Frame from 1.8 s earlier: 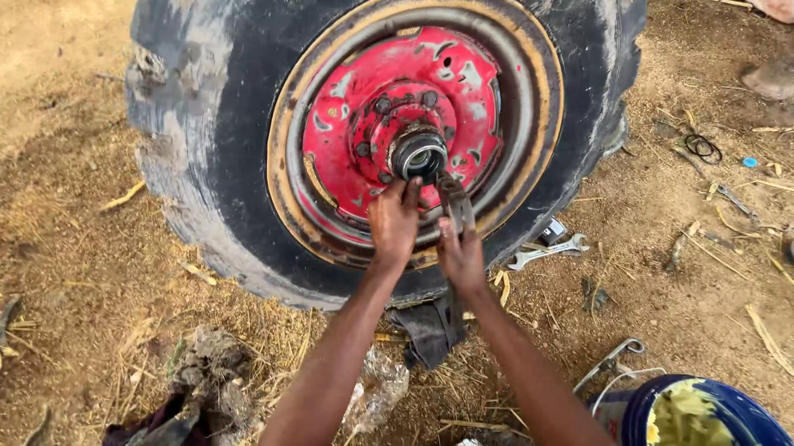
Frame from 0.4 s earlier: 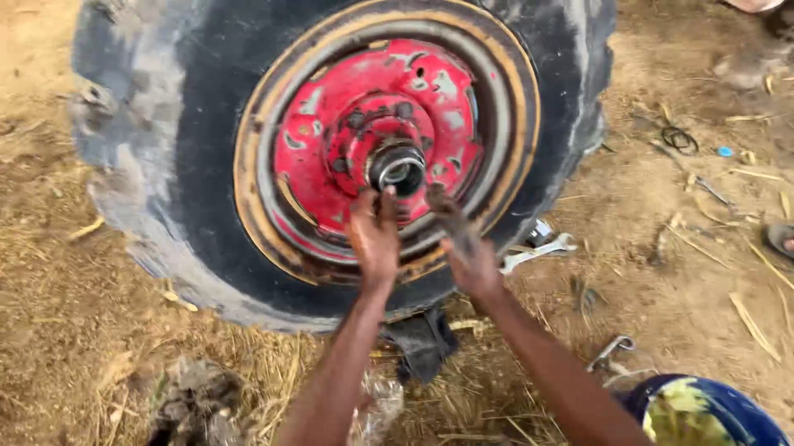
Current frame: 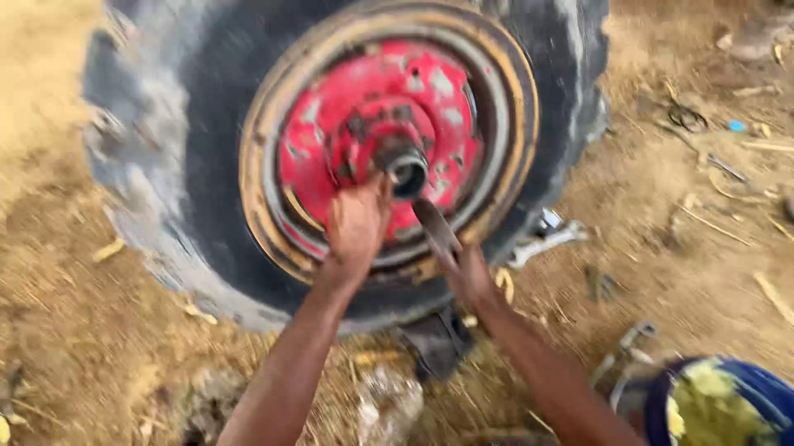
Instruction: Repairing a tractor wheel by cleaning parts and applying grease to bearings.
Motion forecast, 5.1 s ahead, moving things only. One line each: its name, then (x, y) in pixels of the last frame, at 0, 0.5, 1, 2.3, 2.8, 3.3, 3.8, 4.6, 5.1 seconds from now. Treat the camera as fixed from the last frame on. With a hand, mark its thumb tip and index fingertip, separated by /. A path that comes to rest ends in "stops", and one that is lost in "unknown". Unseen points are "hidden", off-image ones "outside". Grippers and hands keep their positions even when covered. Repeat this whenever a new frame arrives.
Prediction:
tractor wheel with red hub: (366, 142) (366, 142) (366, 142) (366, 142) (366, 142) (366, 142) (366, 142) (405, 226) (503, 225)
hammer: (444, 242) (423, 234) (466, 323) outside stops
metal bearing ring: (406, 183) (414, 191) (422, 199) hidden hidden hidden hidden hidden hidden
dark grey rag: (438, 344) (438, 344) (438, 344) (586, 349) outside hidden hidden hidden hidden
left hand: (390, 179)/(380, 190) (396, 164)/(378, 153) (405, 189)/(396, 188) (583, 317)/(575, 307) (672, 333)/(638, 333) unknown
right hand: (435, 245)/(435, 247) (415, 251)/(420, 245) (440, 293)/(447, 303) outside outside unknown

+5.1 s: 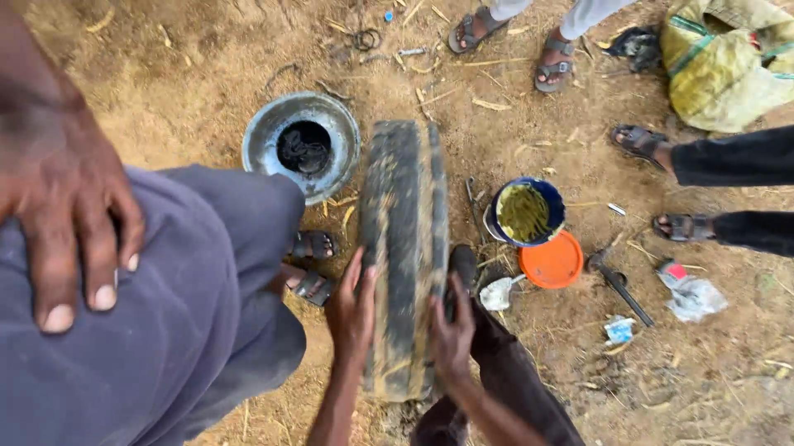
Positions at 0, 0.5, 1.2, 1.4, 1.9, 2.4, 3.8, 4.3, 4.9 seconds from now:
tractor wheel with red hub: (403, 260) (441, 179) (443, 33) outside outside outside hidden hidden outside
left hand: (366, 264)/(355, 247) (437, 142)/(405, 121) outside outside outside outside unknown
right hand: (432, 297)/(453, 274) (507, 70)/(500, 78) outside outside outside outside outside outside outside

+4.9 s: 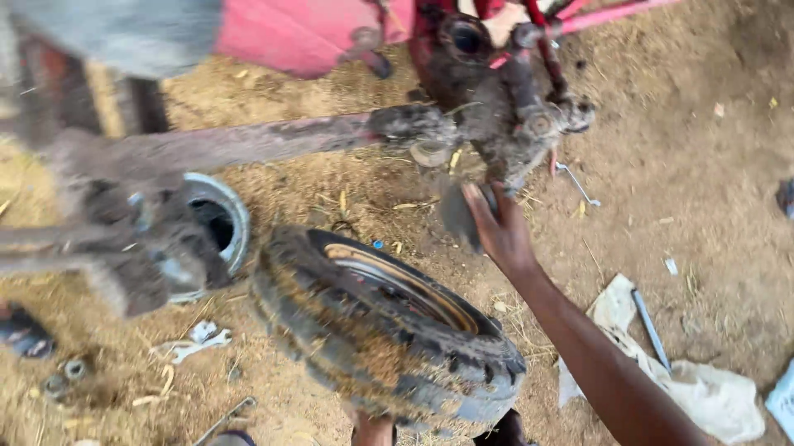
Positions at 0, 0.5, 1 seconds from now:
tractor wheel with red hub: (387, 332) (376, 336) (362, 335)
dark grey rag: (462, 213) (287, 134) (292, 134)
left hand: (367, 420)/(387, 403) (344, 384)/(367, 364) (346, 384)/(369, 360)
right hand: (471, 192)/(472, 193) (292, 140)/(315, 122) (366, 269)/(376, 279)

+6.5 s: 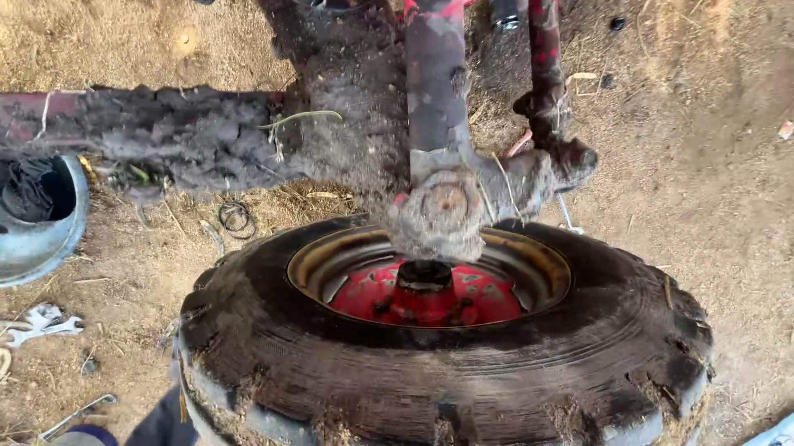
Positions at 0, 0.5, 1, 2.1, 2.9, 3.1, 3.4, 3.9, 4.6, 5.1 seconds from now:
tractor wheel with red hub: (444, 334) (437, 316) (423, 316) (413, 311) (413, 311) (413, 311) (413, 311) (413, 311) hidden hidden
right hand: (534, 366)/(526, 371) (549, 299)/(538, 305) (558, 261)/(547, 268) unknown

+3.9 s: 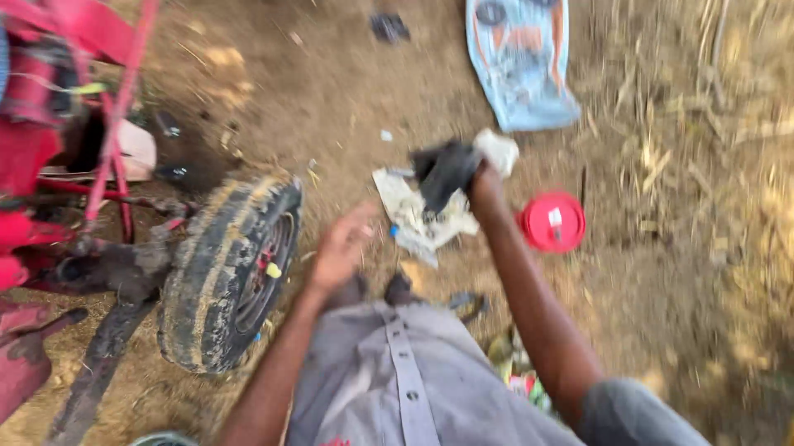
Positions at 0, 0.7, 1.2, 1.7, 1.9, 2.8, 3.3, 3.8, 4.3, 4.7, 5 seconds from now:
dark grey rag: (447, 173) (491, 97) outside outside outside outside outside outside outside outside outside
left hand: (365, 234)/(368, 212) outside outside outside outside outside outside outside outside outside outside
right hand: (465, 165)/(463, 148) (507, 67)/(508, 73) outside outside outside outside outside outside outside outside outside

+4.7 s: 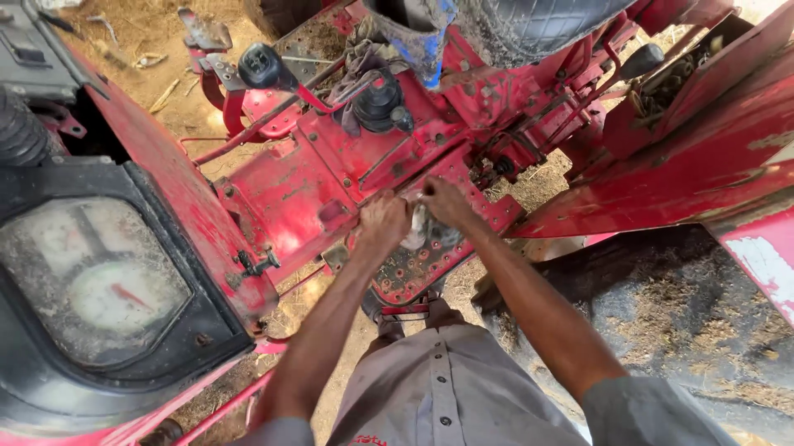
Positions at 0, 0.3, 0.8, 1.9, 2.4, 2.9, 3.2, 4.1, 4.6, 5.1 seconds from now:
dark grey rag: (442, 232) (435, 230) (469, 228) (489, 179) (410, 234) (414, 218) (403, 280) outside outside outside
clear plastic bag: (416, 217) (418, 203) (441, 199) (451, 193) (451, 193) (451, 193) (451, 193) hidden hidden hidden
small white cloth: (416, 227) (415, 213) (415, 185) (360, 231) (344, 217) (322, 195) (322, 195) hidden hidden hidden
purple-grey cloth: (357, 72) (357, 72) (357, 72) (357, 72) (357, 72) (348, 86) (363, 269) outside outside outside
left hand: (412, 205)/(398, 209) (414, 213)/(399, 207) (398, 176)/(403, 169) (351, 225)/(346, 219) (341, 222)/(329, 204) (327, 84)/(333, 80) (309, 249)/(335, 233) outside outside outside
right hand: (425, 194)/(430, 189) (426, 197)/(428, 189) (449, 200)/(450, 185) (505, 168)/(511, 155) (412, 195)/(411, 188) (419, 200)/(418, 193) (377, 243)/(374, 225) outside outside outside

